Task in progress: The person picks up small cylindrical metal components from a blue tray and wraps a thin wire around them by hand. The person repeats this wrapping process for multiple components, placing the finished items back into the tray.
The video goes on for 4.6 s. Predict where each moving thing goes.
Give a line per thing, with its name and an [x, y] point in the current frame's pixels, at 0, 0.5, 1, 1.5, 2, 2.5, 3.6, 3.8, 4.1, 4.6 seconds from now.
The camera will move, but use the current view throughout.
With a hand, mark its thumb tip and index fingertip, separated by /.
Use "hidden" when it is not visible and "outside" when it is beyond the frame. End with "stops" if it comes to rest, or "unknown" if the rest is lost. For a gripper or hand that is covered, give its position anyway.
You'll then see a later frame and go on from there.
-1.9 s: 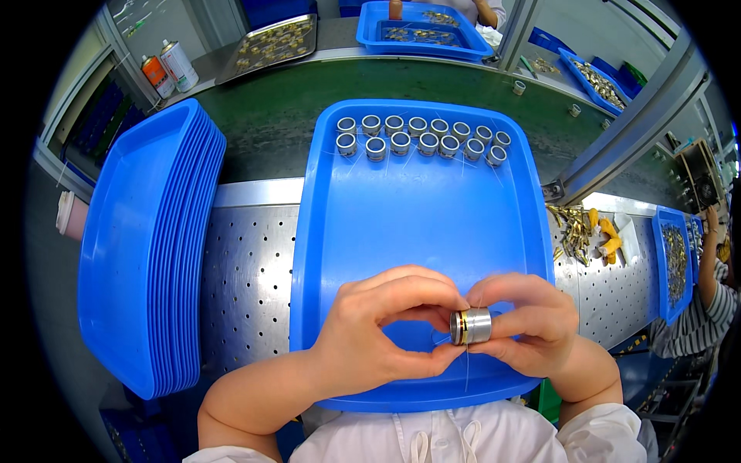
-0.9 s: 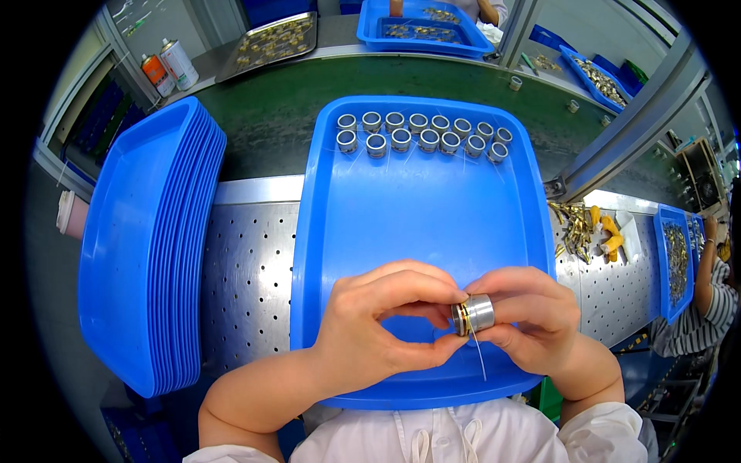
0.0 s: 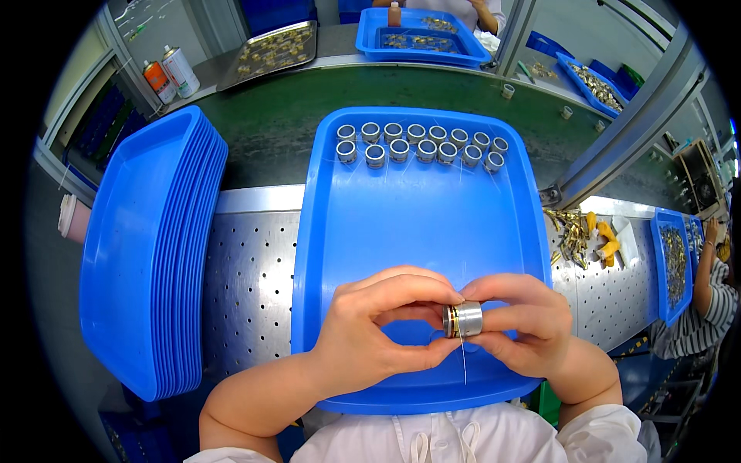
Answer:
silver metal cylinder with brass ring and thin wire: [463, 319] [465, 325] [470, 314] [468, 319] [473, 308] [469, 315] [464, 312] [460, 310] [464, 305] [461, 310]
left hand: [447, 349]/[458, 296] [449, 354]/[456, 304] [449, 345]/[453, 291] [446, 333]/[457, 305] [445, 333]/[453, 294] [438, 328]/[442, 314] [435, 323]/[438, 310] [430, 326]/[435, 314] [438, 323]/[444, 306] [430, 323]/[436, 309]
right hand: [466, 338]/[468, 321] [468, 340]/[470, 322] [470, 338]/[473, 315] [465, 343]/[471, 321] [469, 334]/[476, 314] [457, 342]/[471, 320] [458, 336]/[465, 317] [456, 337]/[462, 315] [464, 329]/[470, 306] [458, 337]/[464, 315]

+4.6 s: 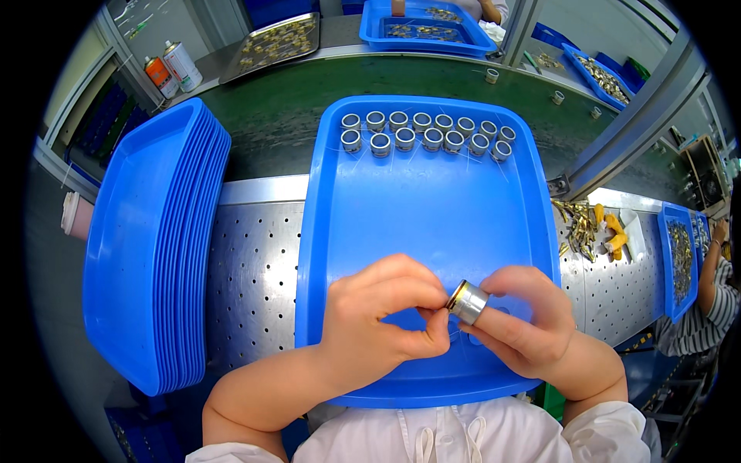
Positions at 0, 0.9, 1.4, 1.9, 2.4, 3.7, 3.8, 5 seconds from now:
right hand: [465, 330]/[472, 307] [466, 326]/[475, 302] [468, 322]/[476, 300] [468, 324]/[474, 304] [475, 330]/[476, 306] [480, 326]/[477, 301] [478, 329]/[477, 306] [472, 313]/[478, 295]

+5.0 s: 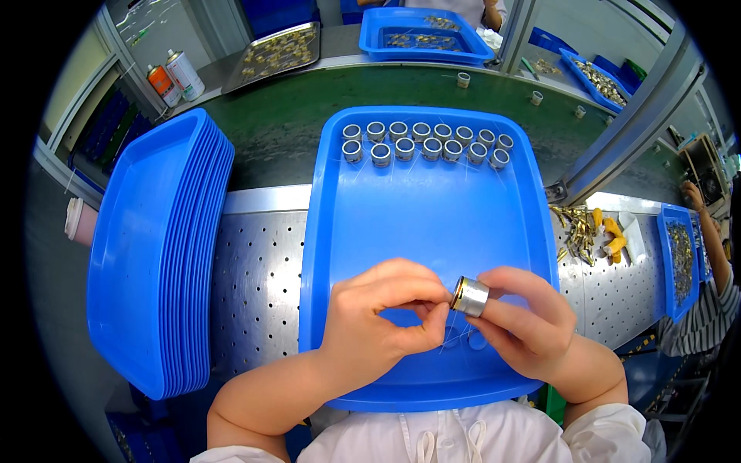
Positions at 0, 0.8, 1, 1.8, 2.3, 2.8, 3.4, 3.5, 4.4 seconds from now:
silver metal cylinder with brass ring and thin wire: [470, 296] [467, 302] [468, 300] [466, 303] [467, 303] [468, 305] [469, 304] [469, 304] [467, 314]
left hand: [435, 313]/[446, 298] [442, 314]/[442, 304] [444, 313]/[447, 297] [439, 315]/[442, 303] [441, 314]/[443, 301] [442, 314]/[443, 303] [445, 318]/[444, 304] [443, 317]/[442, 303] [455, 339]/[467, 301]
right hand: [471, 318]/[476, 300] [466, 327]/[474, 305] [472, 322]/[477, 304] [472, 328]/[476, 307] [474, 326]/[476, 309] [470, 327]/[474, 306] [466, 328]/[475, 308] [465, 329]/[473, 308] [469, 338]/[475, 317]

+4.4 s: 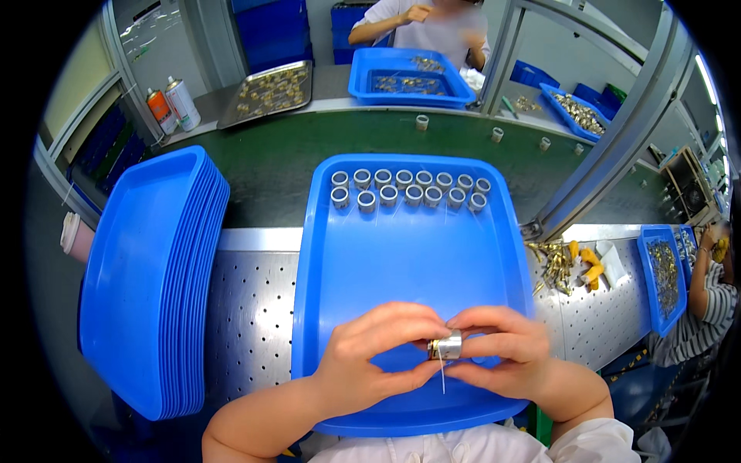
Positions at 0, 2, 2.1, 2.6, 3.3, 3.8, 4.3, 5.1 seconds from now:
silver metal cylinder with brass ring and thin wire: [446, 345] [449, 347] [450, 346] [451, 337] [447, 351] [451, 350] [466, 334] [461, 335]
left hand: [436, 368]/[444, 334] [431, 373]/[441, 329] [431, 373]/[439, 329] [429, 360]/[429, 313] [433, 377]/[439, 332] [432, 379]/[438, 334] [444, 358]/[438, 345] [434, 355]/[436, 342]
right hand: [448, 366]/[453, 348] [450, 365]/[453, 348] [450, 364]/[453, 348] [454, 356]/[457, 342] [448, 367]/[452, 353] [452, 367]/[458, 353] [466, 356]/[469, 339] [459, 361]/[465, 343]

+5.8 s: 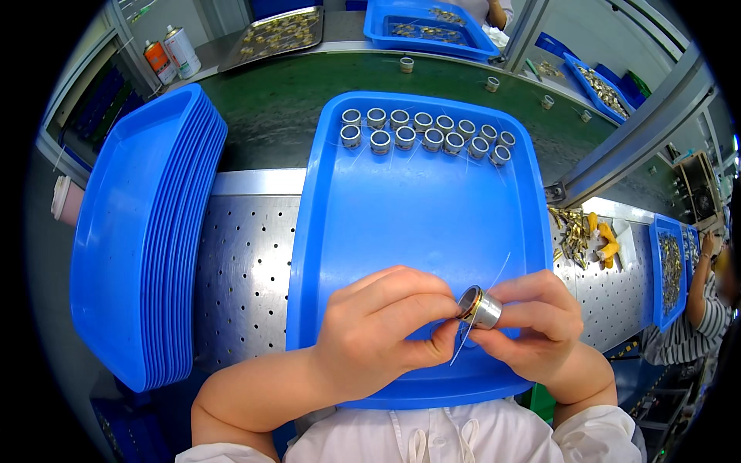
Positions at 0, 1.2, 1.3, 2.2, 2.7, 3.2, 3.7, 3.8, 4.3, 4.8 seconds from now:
silver metal cylinder with brass ring and thin wire: [480, 308] [478, 303] [477, 302] [476, 299] [471, 299] [468, 303] [472, 297] stops
left hand: [443, 319]/[453, 307] [446, 314]/[454, 301] [445, 313]/[451, 302] [435, 314]/[447, 296] [440, 314]/[449, 298] [429, 312]/[439, 300] [440, 310]/[448, 294] [441, 311]/[450, 295] [431, 311]/[441, 298] [433, 313]/[443, 297]
right hand: [467, 334]/[483, 313] [466, 328]/[481, 308] [466, 328]/[480, 308] [470, 323]/[480, 307] [468, 325]/[478, 302] [469, 326]/[475, 306] [478, 323]/[482, 299] [473, 323]/[480, 297] [484, 330]/[481, 301] [483, 326]/[482, 301]

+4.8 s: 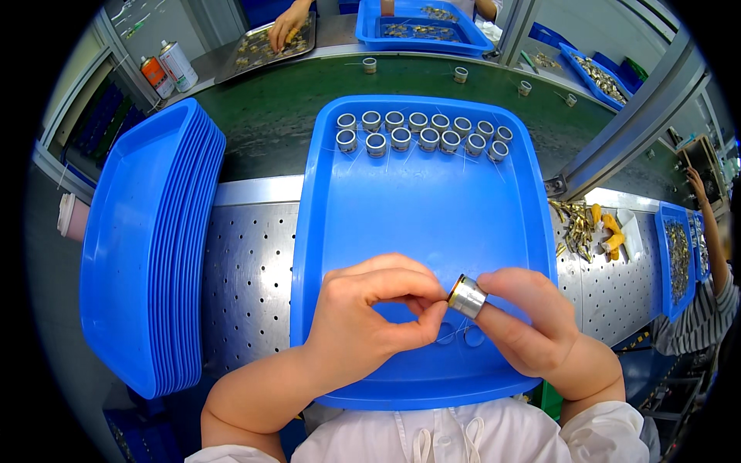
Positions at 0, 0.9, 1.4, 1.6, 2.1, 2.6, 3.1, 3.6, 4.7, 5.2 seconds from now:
right hand: [484, 325]/[481, 301] [473, 326]/[473, 302] [482, 313]/[483, 298] [478, 317]/[480, 302] [479, 323]/[477, 300] [484, 322]/[479, 305] [470, 324]/[477, 302] [479, 317]/[481, 302] [476, 320]/[483, 303] [466, 327]/[477, 302]

